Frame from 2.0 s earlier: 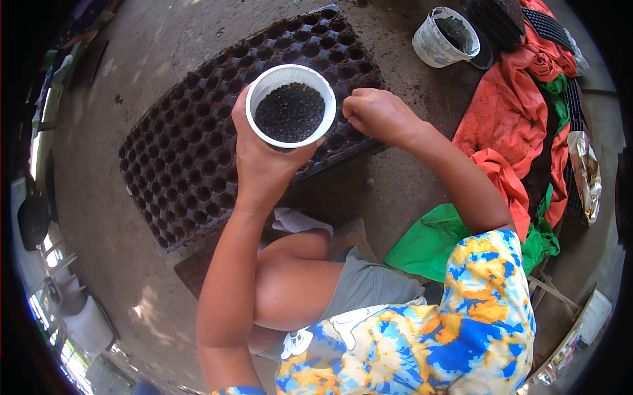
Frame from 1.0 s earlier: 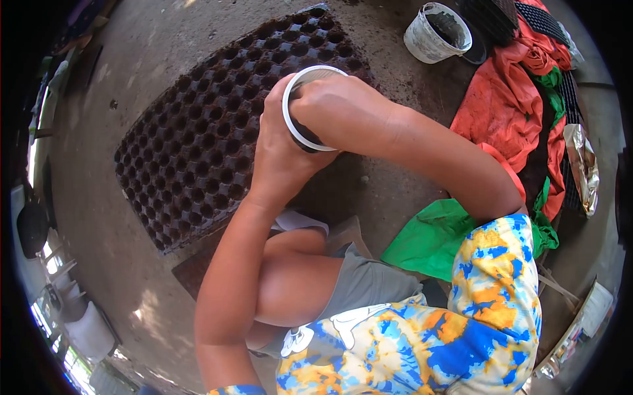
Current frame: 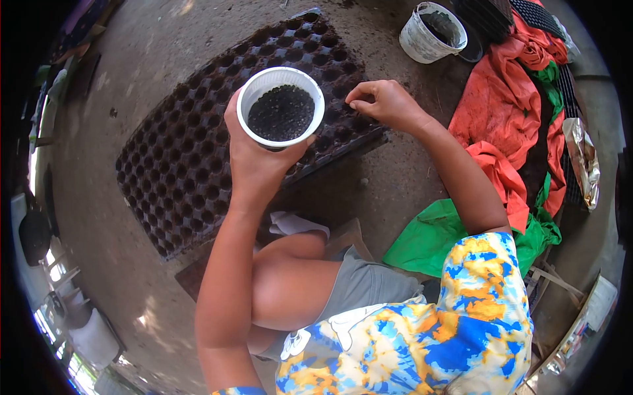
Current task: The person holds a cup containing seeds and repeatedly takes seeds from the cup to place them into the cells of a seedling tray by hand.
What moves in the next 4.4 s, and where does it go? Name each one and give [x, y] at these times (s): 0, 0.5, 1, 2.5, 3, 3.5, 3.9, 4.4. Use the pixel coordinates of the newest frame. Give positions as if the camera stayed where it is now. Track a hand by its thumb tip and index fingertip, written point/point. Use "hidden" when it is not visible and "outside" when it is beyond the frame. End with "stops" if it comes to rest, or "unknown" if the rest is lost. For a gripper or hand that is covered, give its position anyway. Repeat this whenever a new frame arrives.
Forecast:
white plastic cup of dark seeds: [281, 108] [281, 106] [280, 106] [307, 116] [317, 119] [292, 109] [291, 108] [326, 122]
left hand: [310, 138]/[249, 88] [310, 136]/[250, 85] [312, 137]/[251, 85] [329, 146]/[278, 87] [340, 149]/[293, 87] [319, 141]/[260, 86] [318, 140]/[258, 85] [344, 152]/[306, 88]
right hand: [353, 105]/[350, 101] [356, 106]/[356, 101] [358, 107]/[356, 103] [333, 106]/[330, 101] [312, 126]/[298, 119] [367, 128]/[359, 120] [371, 126]/[363, 118] [331, 130]/[323, 121]

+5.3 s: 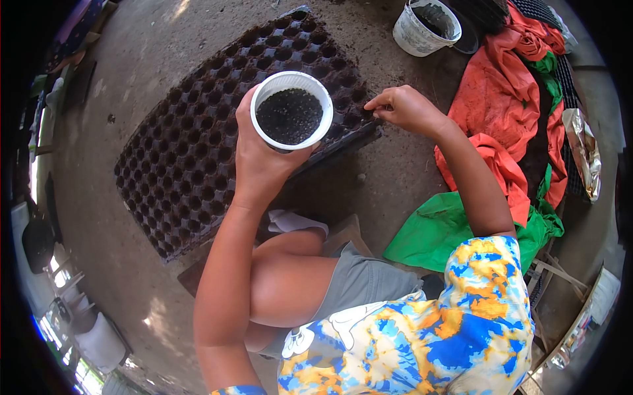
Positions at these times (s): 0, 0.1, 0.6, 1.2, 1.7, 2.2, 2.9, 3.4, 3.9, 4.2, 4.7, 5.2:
white plastic cup of dark seeds: [292, 111] [293, 111] [318, 117] [289, 108] [303, 113] [289, 106] [271, 102] [267, 101] [285, 106] [268, 105] [276, 105] [267, 105]
left hand: [316, 143]/[261, 86] [316, 142]/[263, 85] [339, 147]/[297, 84] [316, 139]/[260, 84] [331, 140]/[275, 79] [316, 137]/[259, 83] [304, 133]/[240, 81] [299, 130]/[237, 80] [319, 135]/[255, 80] [302, 134]/[241, 84] [306, 133]/[247, 83] [296, 133]/[238, 86]
right hand: [376, 112]/[369, 105] [376, 110]/[371, 103] [319, 129]/[312, 127] [359, 84]/[353, 79] [302, 113]/[294, 105] [359, 94]/[355, 89] [346, 75]/[345, 71] [335, 84]/[333, 78] [284, 121]/[277, 119] [312, 59]/[304, 55] [287, 77]/[281, 75] [294, 47]/[292, 44]

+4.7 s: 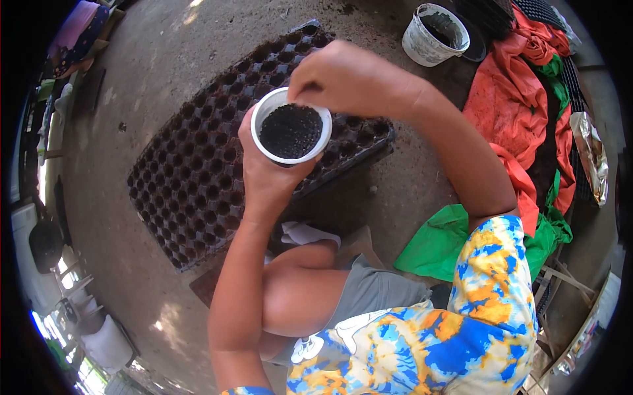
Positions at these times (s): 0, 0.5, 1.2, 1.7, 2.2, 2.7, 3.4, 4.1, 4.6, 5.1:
white plastic cup of dark seeds: [291, 125] [282, 126] [292, 120] [278, 122] [286, 119] [289, 126] [291, 125] [282, 123] stops
left hand: [321, 154]/[262, 103] [311, 153]/[253, 106] [322, 152]/[267, 101] [310, 147]/[249, 104] [316, 144]/[256, 100] [317, 149]/[258, 105] [321, 150]/[259, 104] [313, 149]/[250, 105] stops
right hand: [302, 98]/[296, 96] [308, 65]/[305, 62] [289, 158]/[281, 152] [324, 59]/[316, 57] [299, 47]/[292, 46] [286, 86]/[282, 85] [285, 146]/[282, 144] [303, 38]/[301, 39] [295, 31]/[292, 32] [295, 23]/[291, 23]

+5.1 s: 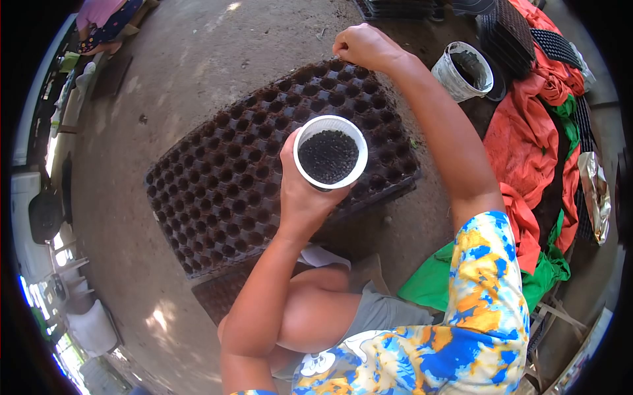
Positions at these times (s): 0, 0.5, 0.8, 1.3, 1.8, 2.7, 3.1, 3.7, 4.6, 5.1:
right hand: [342, 52]/[337, 51] [329, 165]/[324, 161] [351, 59]/[349, 54] [356, 56]/[354, 52] [359, 55]/[351, 52] [358, 77]/[354, 75] [336, 163]/[330, 158] [374, 85]/[368, 82] [373, 84]/[369, 82] [379, 99]/[377, 96]

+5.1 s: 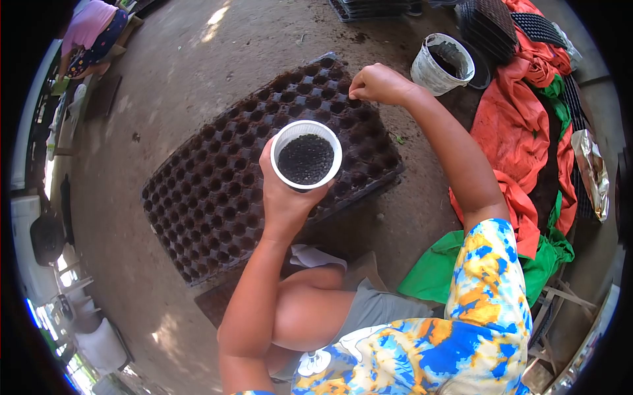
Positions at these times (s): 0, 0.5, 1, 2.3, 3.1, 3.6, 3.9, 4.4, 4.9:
white plastic cup of dark seeds: [307, 155] [313, 157] [319, 160] [286, 156] [204, 180] [219, 178] [203, 178] stops
right hand: [353, 98]/[352, 95] [353, 99]/[350, 96] [330, 166]/[328, 162] [369, 112]/[362, 107] [225, 108]/[220, 105] [199, 173]/[193, 171] [247, 99]/[244, 98] [252, 97]/[247, 99] [256, 109]/[250, 108]

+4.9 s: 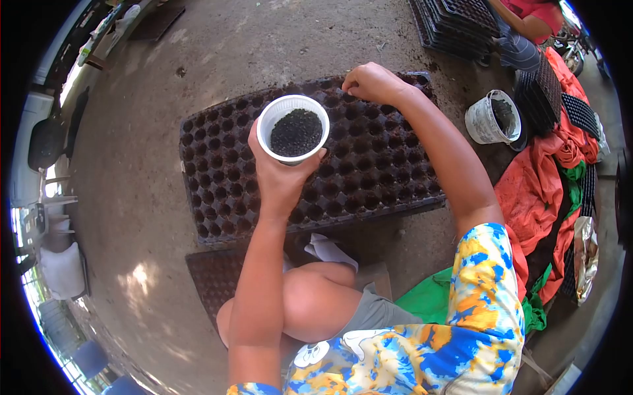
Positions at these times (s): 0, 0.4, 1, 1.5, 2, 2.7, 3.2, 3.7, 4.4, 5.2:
white plastic cup of dark seeds: [295, 129] [294, 128] [293, 128] [294, 128] [294, 128] [318, 130] [298, 128] [299, 128] [326, 135] [305, 131]
right hand: [353, 91]/[345, 88] [352, 93]/[349, 93] [356, 95]/[354, 95] [352, 94]/[353, 92] [352, 96]/[353, 93] [316, 136]/[310, 130] [354, 112]/[350, 108] [363, 126]/[358, 123] [327, 141]/[326, 139] [366, 145]/[359, 138]

